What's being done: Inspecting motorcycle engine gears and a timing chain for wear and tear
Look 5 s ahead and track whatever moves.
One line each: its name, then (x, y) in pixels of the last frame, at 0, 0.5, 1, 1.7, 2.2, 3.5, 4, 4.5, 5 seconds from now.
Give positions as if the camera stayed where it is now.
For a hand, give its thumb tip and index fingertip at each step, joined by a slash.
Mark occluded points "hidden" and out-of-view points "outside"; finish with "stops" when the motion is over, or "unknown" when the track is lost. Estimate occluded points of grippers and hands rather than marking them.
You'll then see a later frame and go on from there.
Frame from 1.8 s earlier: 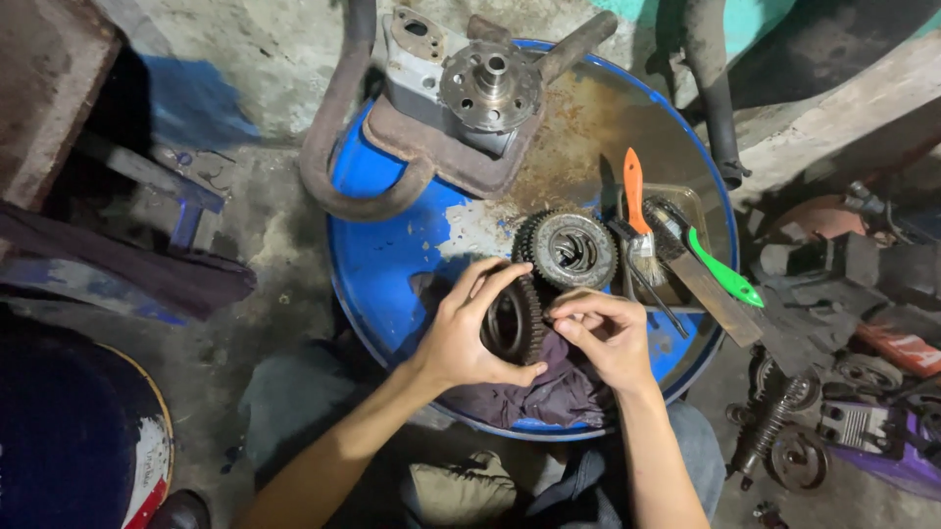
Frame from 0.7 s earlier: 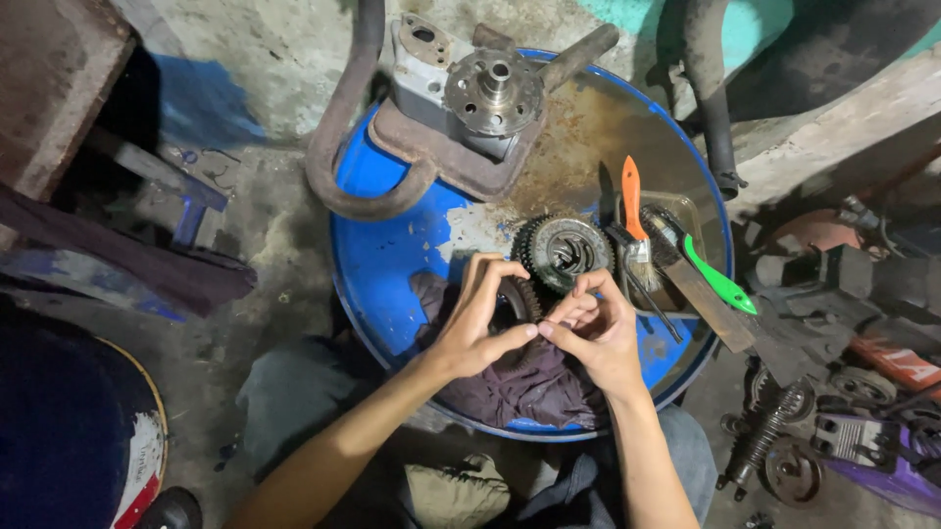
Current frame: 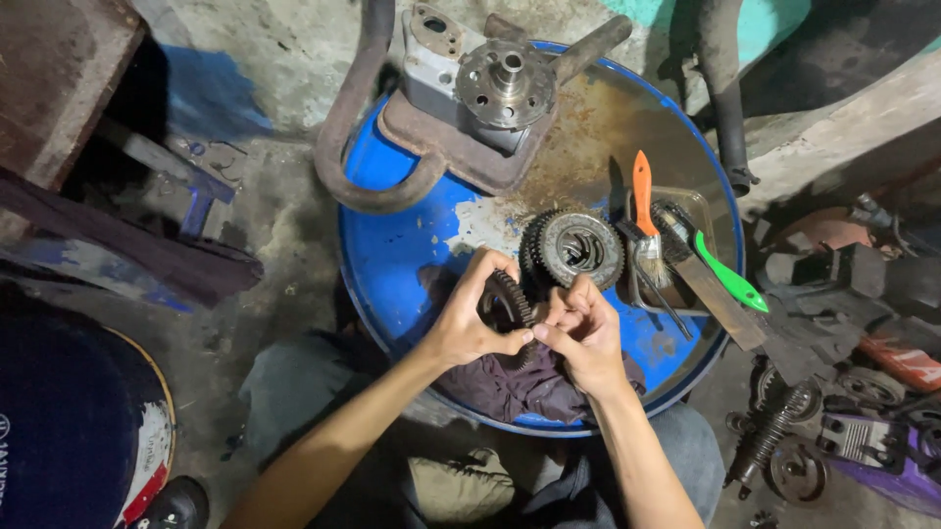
left hand: (531, 336)/(511, 280) (535, 328)/(511, 280) (526, 317)/(522, 281) (538, 333)/(531, 283) (533, 326)/(520, 282) (536, 311)/(539, 272) (531, 309)/(536, 273) (534, 308)/(538, 269) (536, 303)/(538, 263)
right hand: (536, 325)/(583, 314) (532, 324)/(580, 318) (546, 325)/(590, 303) (543, 327)/(584, 299) (541, 324)/(572, 311) (555, 314)/(550, 315) (560, 314)/(546, 310) (560, 313)/(552, 315) (549, 313)/(544, 308)

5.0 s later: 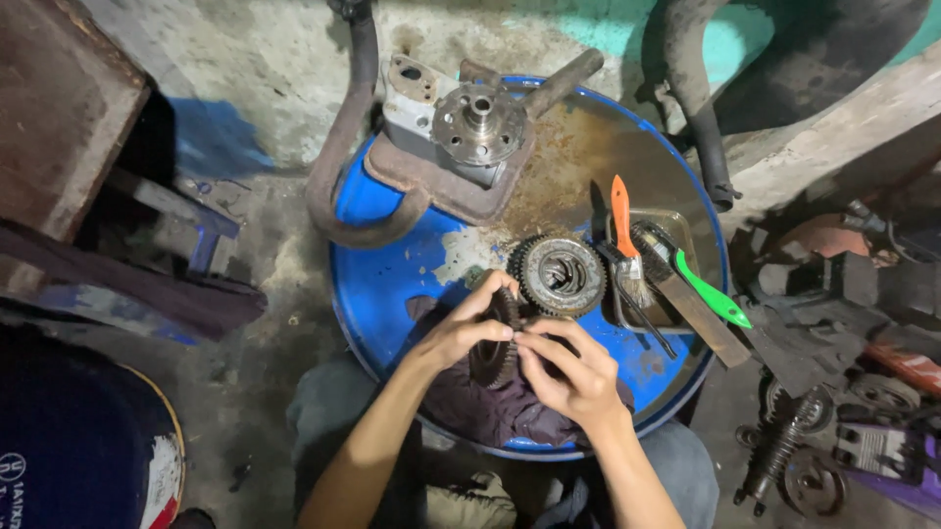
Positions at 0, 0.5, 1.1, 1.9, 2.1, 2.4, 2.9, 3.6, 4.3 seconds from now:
left hand: (514, 331)/(517, 292) (503, 336)/(506, 296) (505, 342)/(498, 303) (513, 332)/(505, 302) (510, 332)/(509, 301) (510, 335)/(514, 298) (511, 342)/(514, 299) (511, 348)/(515, 305) (508, 344)/(494, 306)

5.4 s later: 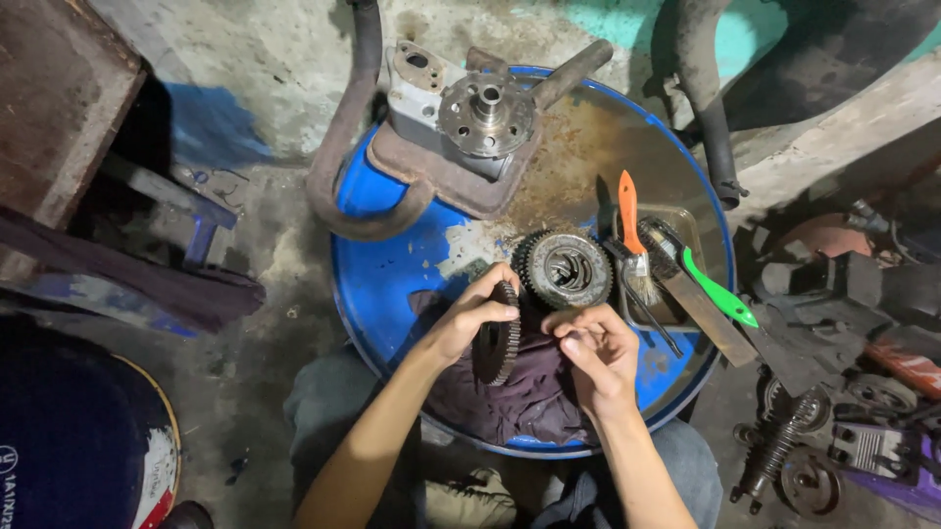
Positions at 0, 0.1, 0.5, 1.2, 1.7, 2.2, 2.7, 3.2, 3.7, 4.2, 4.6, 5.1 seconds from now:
left hand: (516, 312)/(516, 295) (516, 313)/(518, 297) (522, 327)/(524, 303) (520, 344)/(518, 296) (527, 344)/(524, 294) (529, 340)/(528, 290) (522, 337)/(520, 290) (517, 339)/(506, 296) (516, 331)/(500, 294) (513, 306)/(499, 298) (522, 313)/(518, 302) (512, 325)/(513, 304)
right hand: (565, 342)/(574, 325) (566, 343)/(583, 332) (530, 342)/(529, 334) (523, 346)/(541, 342) (524, 343)/(530, 334) (527, 341)/(530, 335) (526, 335)/(529, 333) (521, 333)/(527, 336) (521, 325)/(527, 331) (539, 322)/(535, 319) (531, 333)/(529, 323) (524, 342)/(523, 331)

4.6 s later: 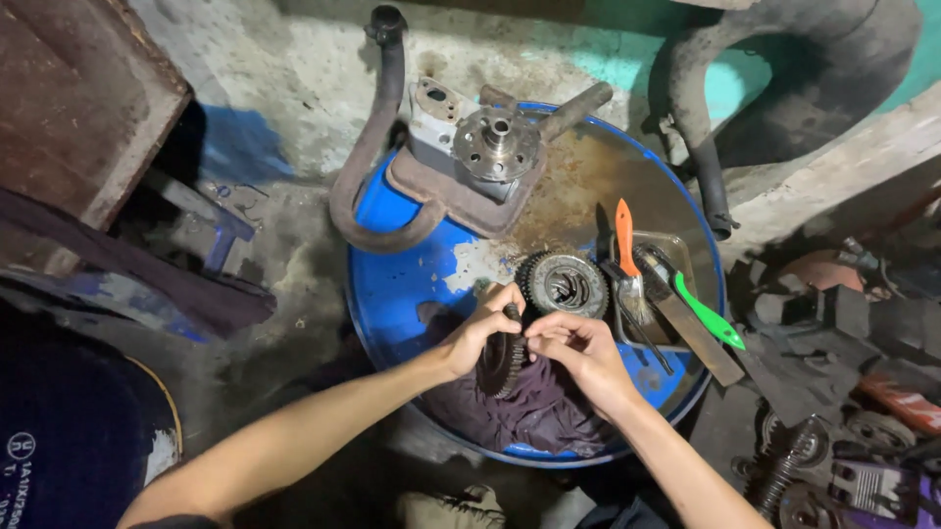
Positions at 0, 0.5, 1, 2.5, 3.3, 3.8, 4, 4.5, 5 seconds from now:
left hand: (521, 322)/(518, 313) (512, 332)/(514, 314) (508, 338)/(511, 314) (503, 314)/(504, 311) (501, 313)/(502, 316) (503, 313)/(505, 316) (507, 314)/(506, 316) (512, 315)/(513, 317) (517, 321)/(516, 320)
right hand: (529, 341)/(528, 332) (522, 349)/(521, 339) (515, 348)/(522, 334) (523, 337)/(516, 335) (522, 354)/(522, 333) (510, 357)/(522, 335) (509, 356)/(518, 348) (516, 362)/(523, 348) (521, 363)/(526, 357)

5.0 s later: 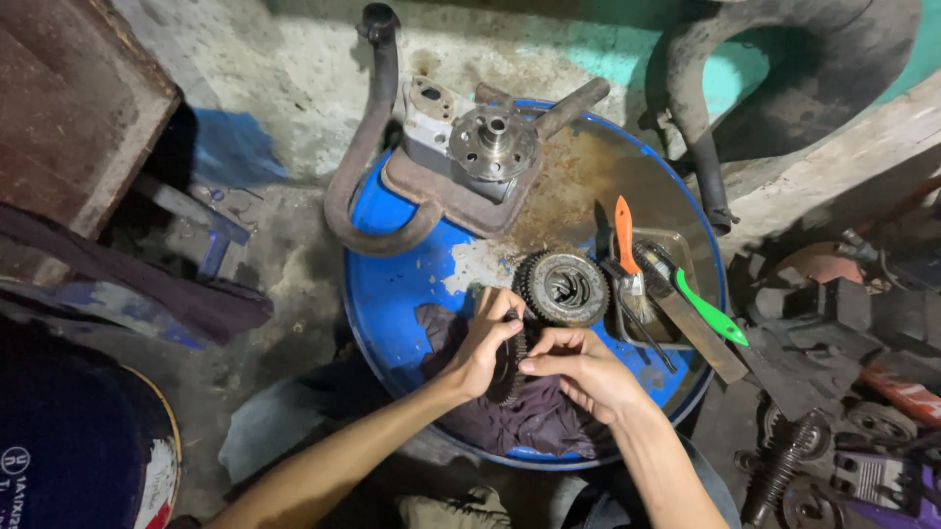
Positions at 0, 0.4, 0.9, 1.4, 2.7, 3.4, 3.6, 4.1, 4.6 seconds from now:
left hand: (518, 323)/(517, 322) (518, 353)/(517, 317) (521, 363)/(517, 321) (510, 357)/(507, 319) (514, 361)/(516, 321) (512, 361)/(505, 322) (510, 357)/(499, 321) (511, 321)/(511, 316) (510, 322)/(510, 319)
right hand: (524, 366)/(528, 358) (520, 365)/(525, 350) (527, 362)/(526, 357) (518, 375)/(522, 363) (519, 361)/(518, 367) (517, 362)/(518, 367) (514, 363)/(517, 370) (530, 346)/(528, 346) (516, 359)/(514, 354)

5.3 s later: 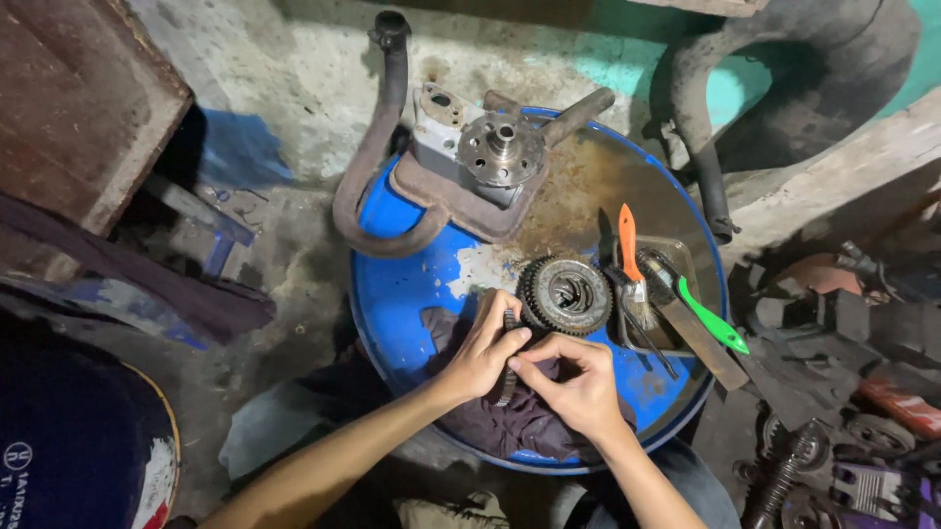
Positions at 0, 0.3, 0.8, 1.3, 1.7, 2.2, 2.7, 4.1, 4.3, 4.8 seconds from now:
left hand: (527, 327)/(515, 319) (526, 330)/(513, 324) (529, 331)/(518, 325) (536, 334)/(525, 325) (528, 328)/(516, 323) (517, 319)/(515, 323) (516, 337)/(520, 321) (523, 351)/(513, 325) (525, 355)/(512, 328) (519, 332)/(515, 320)
right hand: (508, 363)/(517, 359) (515, 355)/(527, 363) (520, 358)/(537, 384) (527, 359)/(535, 387) (558, 324)/(543, 347) (538, 341)/(532, 330) (523, 349)/(533, 337) (536, 346)/(555, 345) (536, 344)/(552, 338) (543, 339)/(562, 334)

